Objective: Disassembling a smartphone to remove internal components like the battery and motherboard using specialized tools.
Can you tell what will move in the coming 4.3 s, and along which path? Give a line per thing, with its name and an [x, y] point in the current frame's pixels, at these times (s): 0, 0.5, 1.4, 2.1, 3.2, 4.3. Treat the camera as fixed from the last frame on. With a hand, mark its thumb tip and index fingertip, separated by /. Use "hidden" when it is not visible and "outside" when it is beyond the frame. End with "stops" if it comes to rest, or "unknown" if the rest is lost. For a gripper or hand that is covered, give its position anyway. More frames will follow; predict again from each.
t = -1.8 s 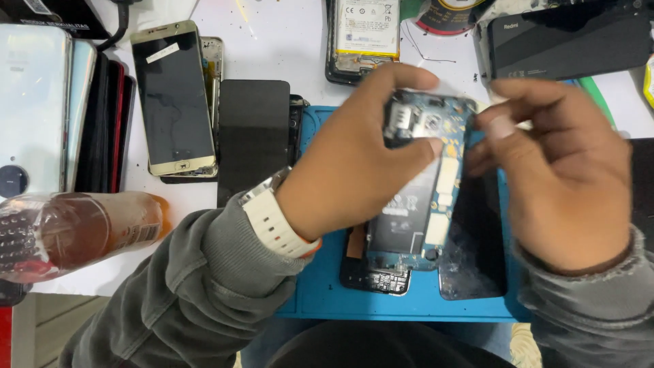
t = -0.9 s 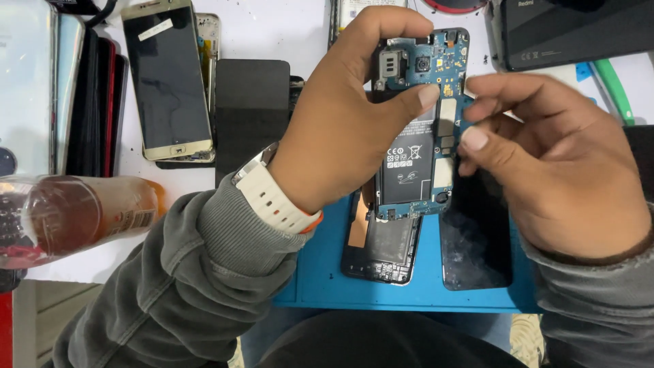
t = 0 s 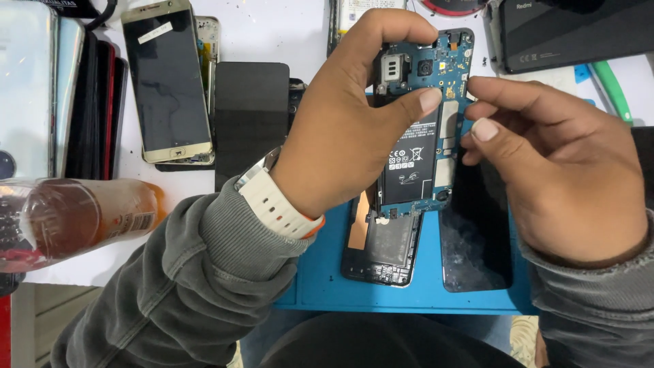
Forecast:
phone chassis with Samsung battery: [420, 126] [424, 140] [418, 147] [369, 91] [368, 92] [421, 147]
blue motherboard: [451, 118] [455, 133] [491, 155] [458, 190] [452, 197] [452, 197]
small round vibration motor: hidden hidden hidden [381, 217] hidden [516, 98]
left hand: [432, 90]/[431, 39] [436, 108]/[446, 56] [441, 118]/[440, 43] [355, 18]/outside [355, 20]/outside [402, 63]/[433, 42]
right hand: [474, 123]/[477, 82] [481, 117]/[491, 67] [539, 92]/[557, 79] [475, 127]/[486, 93] [408, 230]/[404, 228] [518, 96]/[538, 89]

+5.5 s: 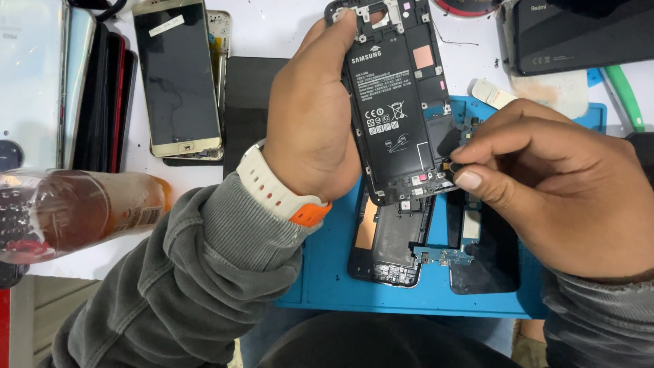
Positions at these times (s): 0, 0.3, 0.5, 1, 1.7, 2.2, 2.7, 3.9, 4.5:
phone chassis with Samsung battery: [392, 97] [396, 97] [401, 101] [375, 84] [374, 84] [373, 84] stops
small round vibration motor: [454, 168] [448, 170] [450, 173] [430, 139] [427, 142] [426, 140] stops
small black phone module: [420, 192] [420, 192] [420, 192] [420, 192] [414, 182] [413, 186] [410, 183] [417, 195] [412, 191]
left hand: [345, 18]/[370, 27] [343, 23]/[374, 11] [355, 32]/[362, 3] [321, 33]/[357, 0] [318, 13]/[346, 30] [320, 10]/[344, 26] [322, 11]/[336, 32] [326, 11]/[350, 12] [321, 10]/[355, 2]
right hand: [456, 172]/[455, 151] [448, 172]/[447, 159] [451, 175]/[455, 164] [463, 151]/[464, 142] [425, 192]/[423, 177] [422, 190]/[433, 187] [422, 189]/[431, 185] [438, 205]/[418, 188] [446, 193]/[437, 179]

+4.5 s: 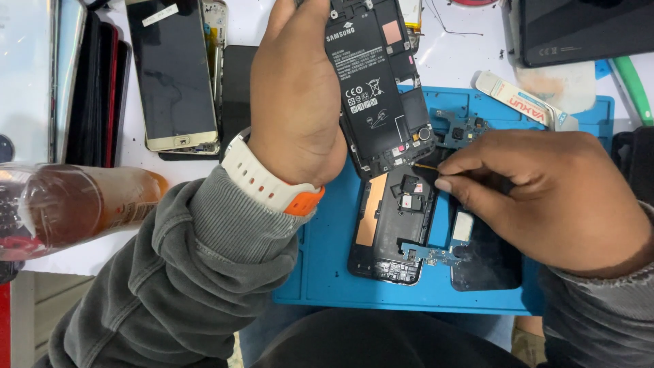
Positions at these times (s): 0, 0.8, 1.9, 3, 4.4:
phone chassis with Samsung battery: [371, 76] [377, 77] [448, 145] [471, 174] [464, 170]
small round vibration motor: [425, 133] [427, 141] [456, 228] [468, 260] [457, 251]
small black phone module: [414, 186] [414, 186] [592, 76] [529, 93] [521, 96]
left hand: outside outside/[356, 7] [455, 72]/[465, 78] [500, 166]/[537, 86] [487, 159]/[526, 86]
right hand: [449, 189]/[440, 174] [420, 220]/[422, 208] [600, 84]/[619, 73] [548, 88]/[546, 79] [542, 90]/[550, 91]

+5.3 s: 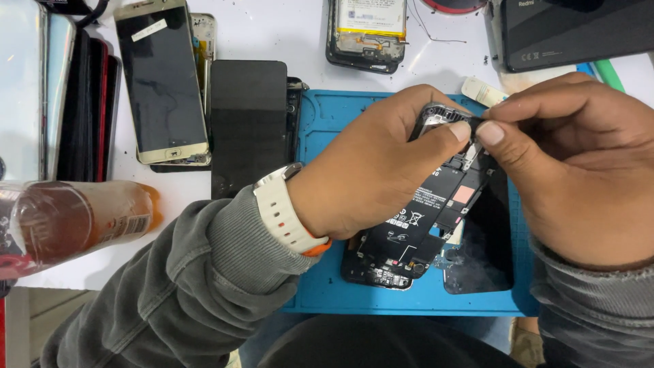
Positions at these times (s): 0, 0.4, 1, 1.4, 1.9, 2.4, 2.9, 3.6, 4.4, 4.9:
small round vibration motor: [419, 269] [417, 269] [433, 268] [431, 271] [437, 268] [439, 266] [436, 264] [431, 269] stops
small black phone module: [477, 124] [476, 124] [483, 123] [485, 129] [489, 123] [500, 110] [478, 117] [473, 124] stops
left hand: [462, 124]/[480, 129] [460, 127]/[470, 138] [462, 143]/[483, 128] [468, 150]/[483, 140] [463, 139]/[475, 130] [462, 138]/[479, 129] [457, 137]/[476, 126] [454, 142]/[467, 132] [458, 143]/[472, 129] [460, 148]/[477, 136]
right hand: [481, 121]/[503, 112] [484, 122]/[500, 102] [490, 114]/[499, 107] [495, 118]/[498, 112] [515, 107]/[516, 107] [521, 106]/[515, 100] [491, 109]/[498, 104] [492, 117]/[484, 103] [479, 122]/[487, 121] [480, 120]/[489, 122]

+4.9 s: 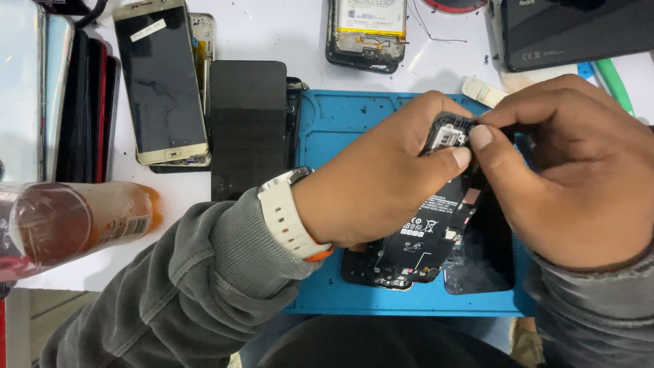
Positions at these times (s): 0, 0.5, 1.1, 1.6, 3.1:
phone chassis with Samsung battery: [433, 199] [433, 199] [428, 172] [371, 99] [362, 92]
small round vibration motor: [433, 273] [441, 275] [443, 253] [428, 154] [425, 138]
left hand: [463, 148]/[480, 135] [458, 143]/[476, 128] [442, 106]/[451, 87] [335, 28]/[328, 7] [325, 14]/outside
right hand: [483, 119]/[491, 121] [484, 115]/[495, 124] [468, 138]/[465, 89] [448, 174]/[453, 177] [408, 219]/[406, 207]

